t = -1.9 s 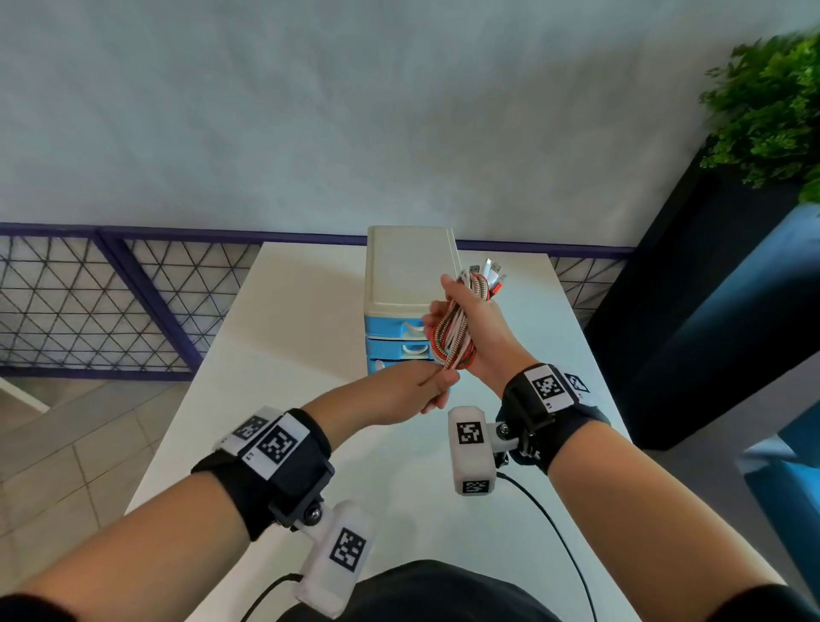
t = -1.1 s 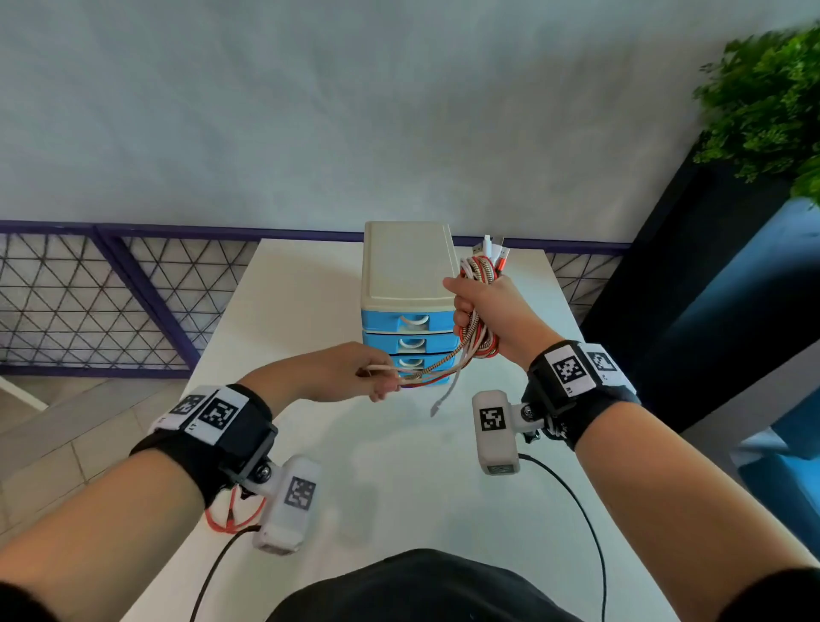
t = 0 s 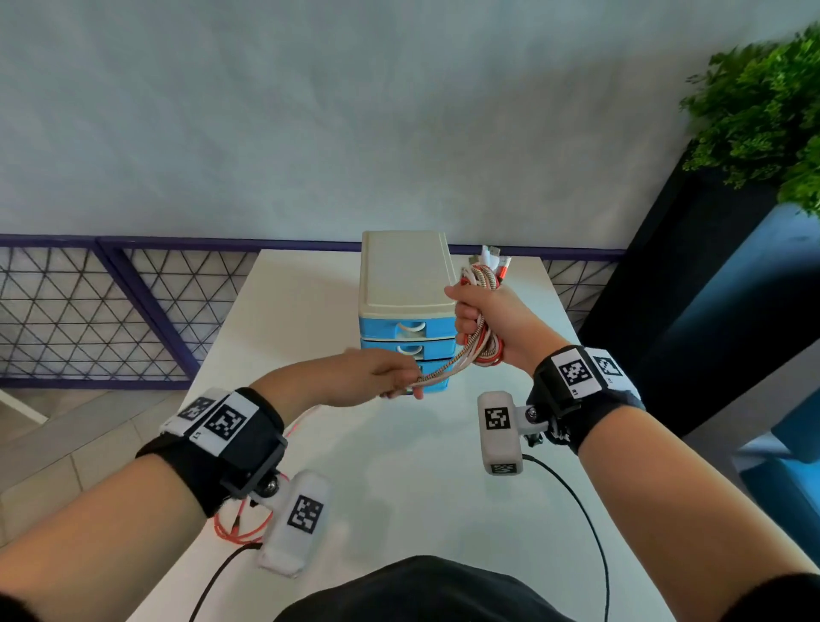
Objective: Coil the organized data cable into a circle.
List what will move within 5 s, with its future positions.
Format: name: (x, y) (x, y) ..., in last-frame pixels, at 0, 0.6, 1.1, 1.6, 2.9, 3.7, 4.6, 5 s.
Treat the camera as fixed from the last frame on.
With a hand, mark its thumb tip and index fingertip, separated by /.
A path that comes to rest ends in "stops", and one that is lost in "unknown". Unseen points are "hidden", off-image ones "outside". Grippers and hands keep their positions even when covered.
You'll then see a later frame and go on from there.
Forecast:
bundle of red and white data cables: (482, 318) (440, 352) (440, 365) (469, 356) (484, 308) (473, 334) (478, 320) (462, 344)
left hand: (418, 372)/(421, 397) (420, 373)/(406, 325) (426, 383)/(422, 299) (378, 320)/(390, 318) (426, 364)/(414, 391) (387, 306)/(391, 331) (427, 374)/(415, 400) (404, 352)/(394, 362)
right hand: (445, 291)/(466, 296) (404, 323)/(398, 338) (405, 367)/(402, 363) (431, 334)/(438, 338) (473, 277)/(475, 283) (443, 303)/(447, 314) (458, 296)/(460, 303) (429, 328)/(423, 336)

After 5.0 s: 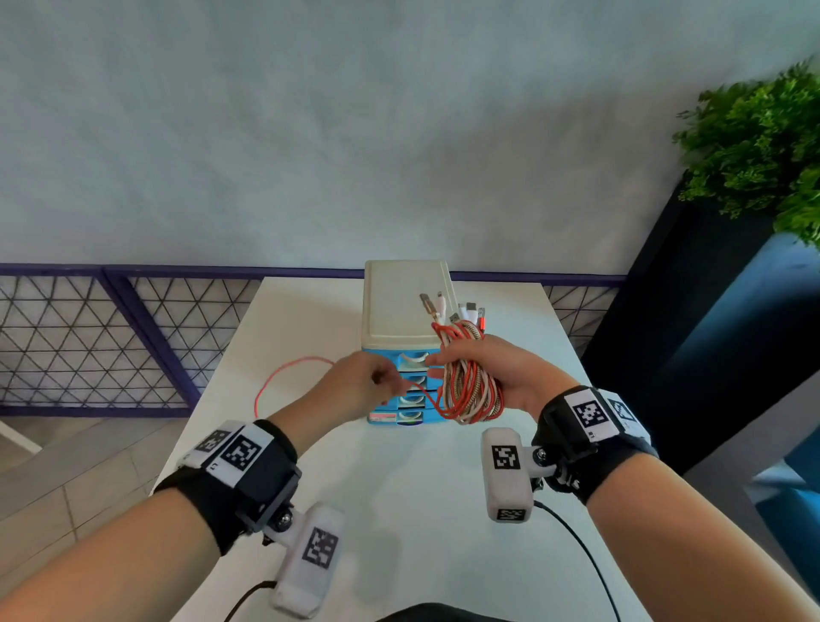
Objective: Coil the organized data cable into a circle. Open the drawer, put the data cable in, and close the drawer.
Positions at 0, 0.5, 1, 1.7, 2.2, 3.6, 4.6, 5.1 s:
bundle of red and white data cables: (466, 377) (487, 374) (454, 381) (465, 381) (469, 377) (455, 395) (405, 390) (415, 390)
left hand: (408, 384)/(397, 396) (378, 344)/(377, 370) (452, 365)/(447, 381) (412, 368)/(408, 381) (407, 355)/(411, 367) (416, 393)/(448, 331) (401, 385)/(398, 374) (429, 411)/(424, 380)
right hand: (433, 361)/(427, 369) (454, 346)/(462, 358) (422, 329)/(421, 365) (427, 370)/(417, 376) (438, 333)/(443, 355) (418, 388)/(424, 391) (389, 436)/(424, 350) (428, 408)/(429, 386)

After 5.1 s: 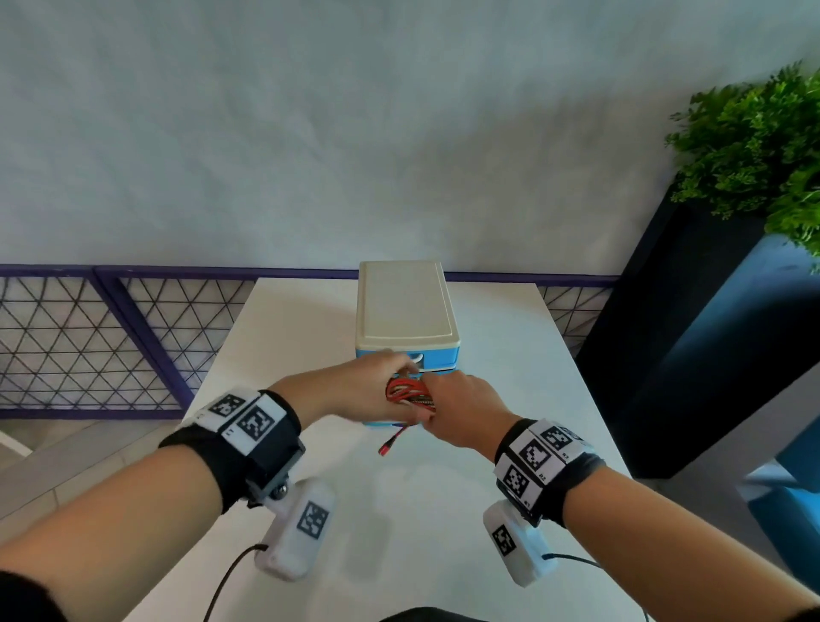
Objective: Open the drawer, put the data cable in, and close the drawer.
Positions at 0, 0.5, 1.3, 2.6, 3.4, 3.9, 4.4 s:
bundle of red and white data cables: (409, 391) (397, 382) (432, 355) (403, 375) (403, 374) (404, 369) hidden
blue plastic drawer with white handle: (418, 359) (408, 355) (407, 426) (407, 426) (407, 426) (409, 407) (406, 359)
left hand: (423, 413)/(417, 381) (362, 347)/(389, 343) (392, 419)/(393, 349) (384, 373)/(400, 361) (391, 433)/(395, 335) (397, 412)/(393, 345) (385, 350)/(392, 336)
right hand: (422, 410)/(423, 387) (419, 393)/(413, 369) (446, 395)/(459, 373) (394, 379)/(438, 368) (414, 407)/(402, 364) (407, 348)/(417, 336) (431, 346)/(414, 341)

